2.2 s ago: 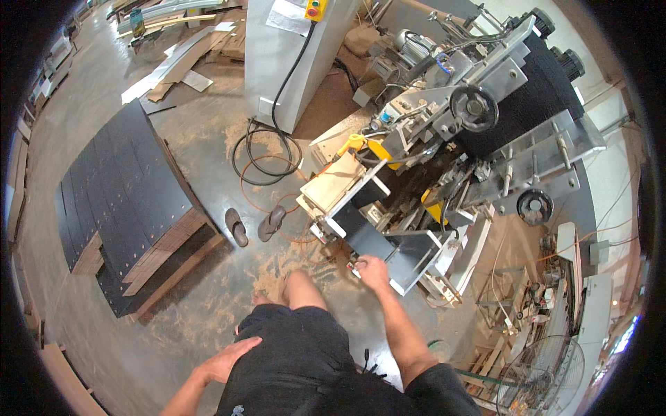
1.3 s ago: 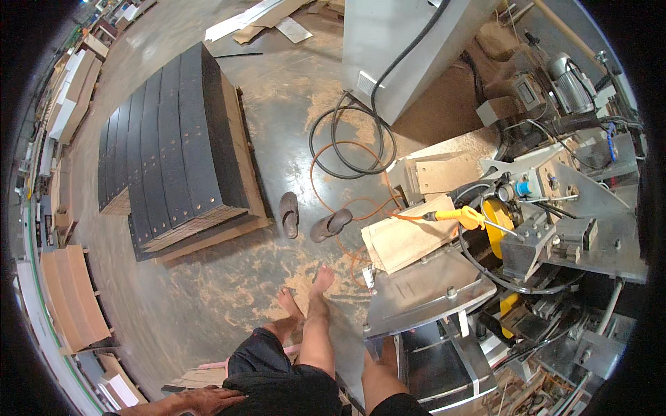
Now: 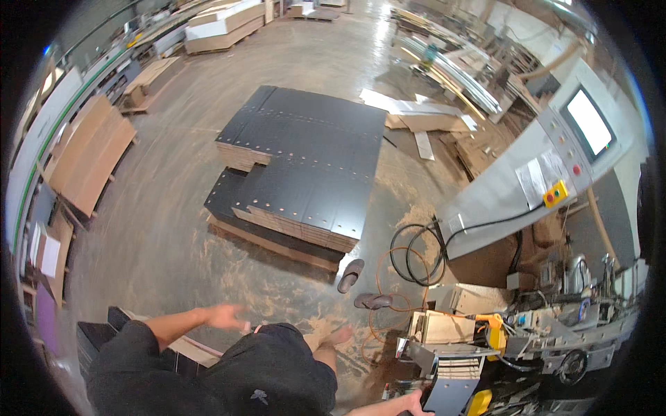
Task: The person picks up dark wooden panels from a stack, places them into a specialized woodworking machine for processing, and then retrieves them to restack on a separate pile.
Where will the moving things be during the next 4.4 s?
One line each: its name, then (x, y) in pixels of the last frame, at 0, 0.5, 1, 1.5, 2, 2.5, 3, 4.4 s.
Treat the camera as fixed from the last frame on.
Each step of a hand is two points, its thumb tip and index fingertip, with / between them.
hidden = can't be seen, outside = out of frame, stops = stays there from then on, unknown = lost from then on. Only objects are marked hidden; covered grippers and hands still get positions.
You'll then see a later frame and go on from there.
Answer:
bundle of dark drilled wooden panels: (454, 387) (411, 358) (322, 254) (288, 190) (257, 173) (226, 182) (241, 190) (251, 192)
left hand: (241, 328)/(244, 310) (219, 323)/(218, 331) (217, 273)/(221, 278) (229, 165)/(245, 169) (244, 163)/(255, 168) (218, 178)/(222, 185) (233, 184)/(235, 193) (211, 202)/(231, 216)
right hand: (437, 409)/(441, 400) (412, 382)/(409, 362) (341, 257)/(331, 237) (312, 186)/(302, 174) (263, 155)/(273, 162) (272, 262)/(279, 272) (231, 305)/(230, 314) (234, 293)/(235, 301)

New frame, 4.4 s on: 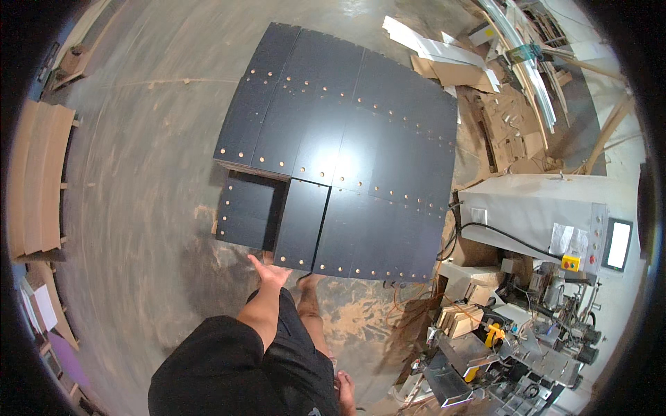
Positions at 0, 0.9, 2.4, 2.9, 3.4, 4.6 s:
bundle of dark drilled wooden panels: (302, 225) (366, 196) stops
left hand: (248, 253)/(273, 253) (275, 245)/(268, 249) (380, 330)/(370, 328) (455, 340)/(446, 332) (472, 357)/(477, 350) (472, 366)/(479, 356)
right hand: (340, 373)/(337, 373) (313, 366)/(308, 364) (330, 399)/(324, 395) (348, 405)/(342, 400) (362, 406)/(357, 402) (457, 393)/(452, 400)

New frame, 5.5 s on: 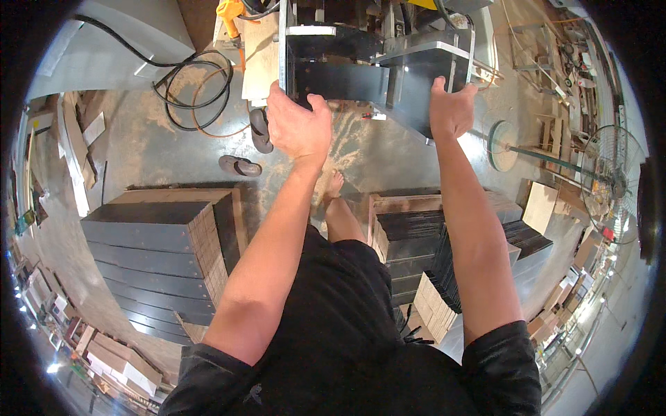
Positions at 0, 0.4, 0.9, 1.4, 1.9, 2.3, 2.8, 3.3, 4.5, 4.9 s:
left hand: (311, 96)/(272, 84) (308, 97)/(271, 85) (307, 99)/(270, 85) (309, 98)/(271, 85) (309, 97)/(269, 84) (309, 98)/(271, 85) (306, 97)/(270, 85) (295, 95)/(269, 94) (297, 95)/(274, 97) (301, 98)/(273, 92)

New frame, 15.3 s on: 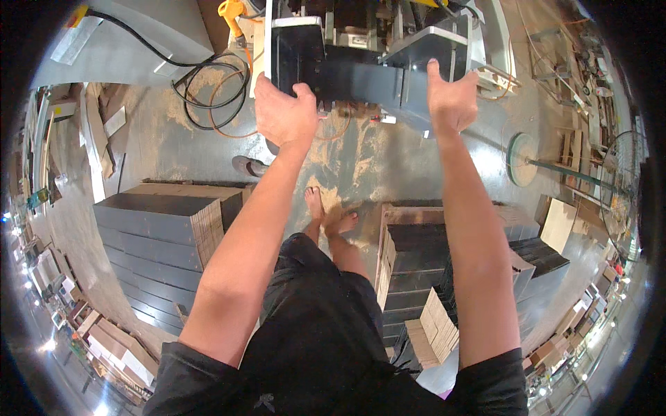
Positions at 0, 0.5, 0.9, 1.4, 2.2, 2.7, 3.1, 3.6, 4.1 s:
left hand: (295, 86)/(260, 78) (289, 85)/(261, 79) (292, 84)/(262, 78) (292, 89)/(260, 81) (296, 83)/(267, 75) (298, 72)/(267, 67) (293, 97)/(286, 96) (318, 242)/(311, 245) (374, 302)/(369, 288)
right hand: (432, 63)/(465, 79) (436, 69)/(461, 78) (441, 74)/(463, 82) (437, 75)/(460, 82) (376, 245)/(385, 242) (339, 291)/(336, 292) (345, 308)/(340, 306) (378, 319)/(373, 316) (363, 338)/(358, 334)

